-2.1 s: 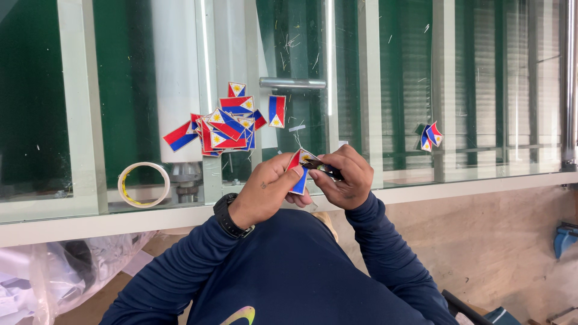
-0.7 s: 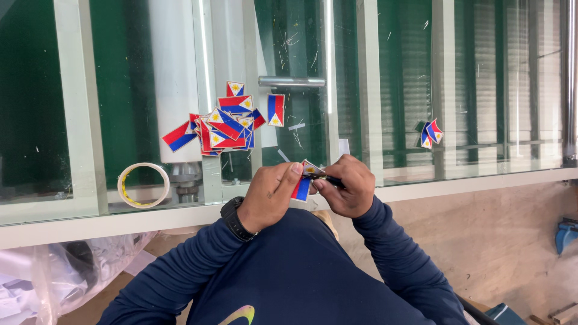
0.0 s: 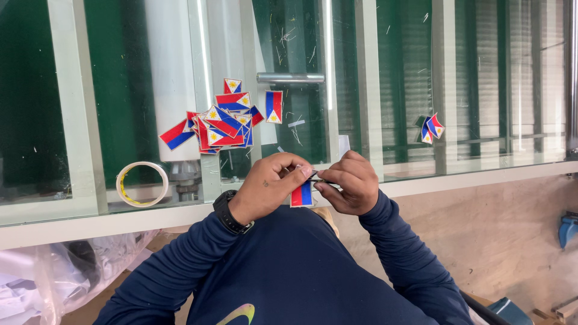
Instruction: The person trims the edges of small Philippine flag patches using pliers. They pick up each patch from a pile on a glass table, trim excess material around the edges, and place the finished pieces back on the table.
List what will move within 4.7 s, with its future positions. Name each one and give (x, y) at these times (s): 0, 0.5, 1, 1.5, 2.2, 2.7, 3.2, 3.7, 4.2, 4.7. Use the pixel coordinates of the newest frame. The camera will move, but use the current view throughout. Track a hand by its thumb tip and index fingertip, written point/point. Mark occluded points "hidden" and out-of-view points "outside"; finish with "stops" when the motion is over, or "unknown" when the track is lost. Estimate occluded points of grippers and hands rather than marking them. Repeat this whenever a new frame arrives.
Philippine flag patch: (301, 188) (303, 189) (306, 188) (304, 187) (302, 179) (300, 166) (304, 170) (300, 166) (305, 168) (304, 169)
small black thread snips: (323, 181) (314, 187) (317, 188) (313, 186) (317, 175) (319, 168) (318, 166) (348, 184) (317, 156) (310, 169)
left hand: (305, 167)/(308, 171) (303, 165)/(302, 172) (301, 164)/(307, 171) (299, 162)/(306, 171) (296, 157)/(301, 163) (291, 146)/(298, 148) (295, 149)/(302, 151) (293, 147)/(297, 148) (294, 149)/(303, 155) (294, 151)/(302, 157)
right hand: (315, 182)/(323, 175) (317, 185)/(320, 186) (319, 190)/(321, 182) (319, 187)/(319, 181) (330, 184)/(327, 173) (316, 177)/(320, 156) (318, 173)/(320, 157) (330, 187)/(334, 166) (312, 159)/(302, 147) (319, 165)/(309, 156)

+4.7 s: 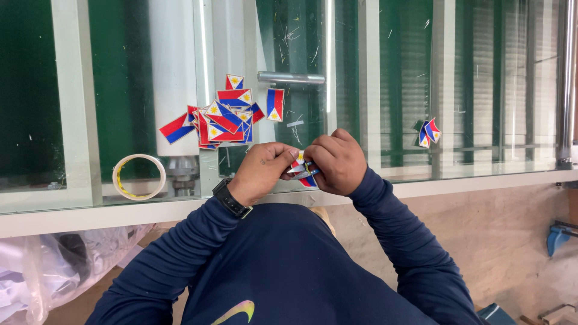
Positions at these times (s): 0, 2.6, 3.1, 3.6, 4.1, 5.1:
Philippine flag patch: (303, 169) hidden (305, 130) (307, 136) (299, 139) (294, 135)
small black thread snips: (309, 169) (318, 146) (342, 135) (340, 144) (364, 129) (327, 145)
right hand: (318, 164)/(309, 155) (305, 149)/(299, 146) (318, 138)/(323, 117) (330, 136)/(331, 134) (343, 129)/(337, 130) (321, 150)/(320, 138)

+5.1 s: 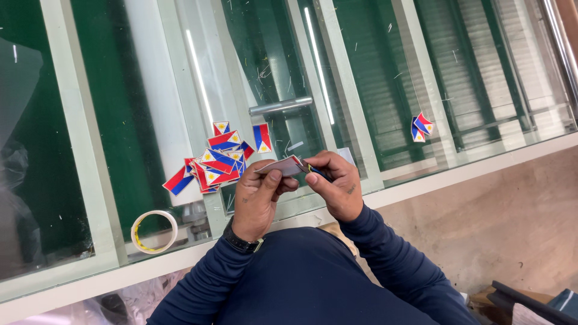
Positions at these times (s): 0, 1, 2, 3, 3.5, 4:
small black thread snips: (315, 170) (315, 170) (319, 172) (317, 170) (335, 149) (314, 155)
left hand: (273, 173)/(278, 163) (279, 175)/(285, 165) (282, 174)/(289, 166) (282, 173)/(289, 163) (287, 172)/(290, 156) (282, 168)/(286, 157)
right hand: (310, 175)/(307, 164) (313, 174)/(309, 167) (312, 177)/(311, 167) (314, 174)/(311, 166) (336, 155)/(325, 146) (305, 165)/(303, 168)

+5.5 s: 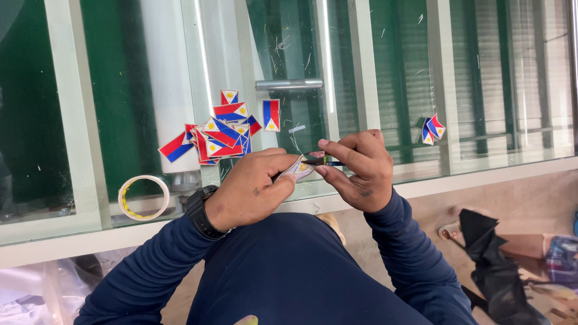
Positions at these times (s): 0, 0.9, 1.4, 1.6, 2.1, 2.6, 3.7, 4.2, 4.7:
Philippine flag patch: (294, 171) (246, 175) (306, 183) (304, 183) (303, 187) (301, 188) (301, 194) (278, 180) (225, 180)
small black thread snips: (323, 160) (323, 172) (342, 172) (339, 172) (333, 173) (341, 177) (329, 182) (355, 158) (410, 155)
left hand: (288, 177)/(303, 171) (253, 181)/(263, 169) (305, 189)/(321, 184) (301, 189)/(311, 187) (299, 191)/(311, 188) (297, 192)/(310, 195) (294, 198)/(298, 204) (269, 189)/(271, 184) (221, 179)/(230, 169)
right hand: (318, 168)/(325, 141) (317, 188)/(325, 160) (334, 183)/(344, 156) (330, 183)/(340, 155) (326, 184)/(335, 158) (331, 188)/(337, 163) (331, 192)/(327, 172) (350, 163)/(341, 151) (392, 150)/(387, 153)

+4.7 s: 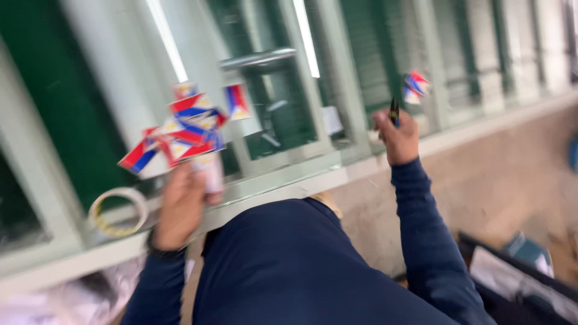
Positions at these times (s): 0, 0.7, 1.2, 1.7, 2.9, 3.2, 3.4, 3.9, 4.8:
Philippine flag patch: (208, 173) (258, 162) (229, 172) (225, 176) hidden hidden hidden (240, 173) (240, 173)
small black thread snips: (395, 114) (271, 138) (239, 160) (250, 178) (287, 155) (305, 141) (304, 148) (311, 130) (282, 137)
roll of white tape with yellow core: (118, 212) (118, 212) (187, 194) (214, 173) (236, 129) (271, 155) (272, 159) (278, 144) (278, 132)
left hand: (202, 174)/(210, 162) (171, 198)/(164, 194) (140, 196)/(166, 190) (174, 162)/(200, 165) (245, 157)/(245, 142) (249, 167)/(257, 142) (250, 170)/(256, 151) (259, 150)/(259, 145) (266, 135)/(267, 130)
right hand: (375, 112)/(371, 116) (261, 154)/(263, 147) (232, 177)/(216, 158) (233, 190)/(225, 180) (260, 160)/(256, 134) (280, 151)/(274, 137) (280, 158)/(277, 144) (291, 140)/(288, 118) (281, 146)/(281, 133)

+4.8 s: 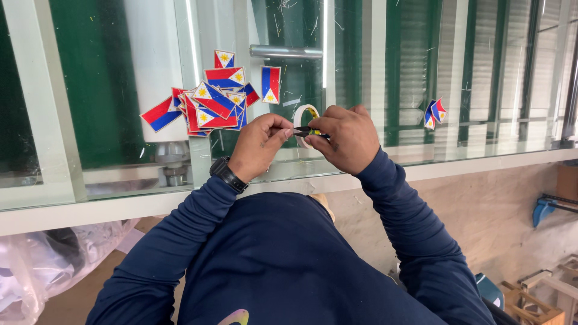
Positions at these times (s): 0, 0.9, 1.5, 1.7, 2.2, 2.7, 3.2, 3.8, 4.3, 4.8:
small black thread snips: (310, 132) (308, 132) (309, 132) (309, 132) (330, 119) (288, 142) (290, 145) (282, 149) stops
roll of white tape with yellow core: (308, 125) (309, 127) (309, 126) (309, 126) (302, 123) (297, 130) stops
left hand: (296, 126)/(297, 122) (297, 125)/(297, 123) (298, 123)/(298, 122) (299, 122)/(298, 120) (253, 136)/(254, 129) (268, 145)/(271, 136) (267, 158)/(264, 147) (271, 160)/(273, 153) (275, 160)/(275, 154) (274, 158)/(275, 149)
right hand: (307, 140)/(310, 128) (305, 140)/(309, 129) (305, 141)/(309, 130) (306, 139)/(310, 130) (319, 121)/(322, 112) (274, 146)/(276, 140) (286, 154)/(288, 145) (283, 157)/(289, 146) stops

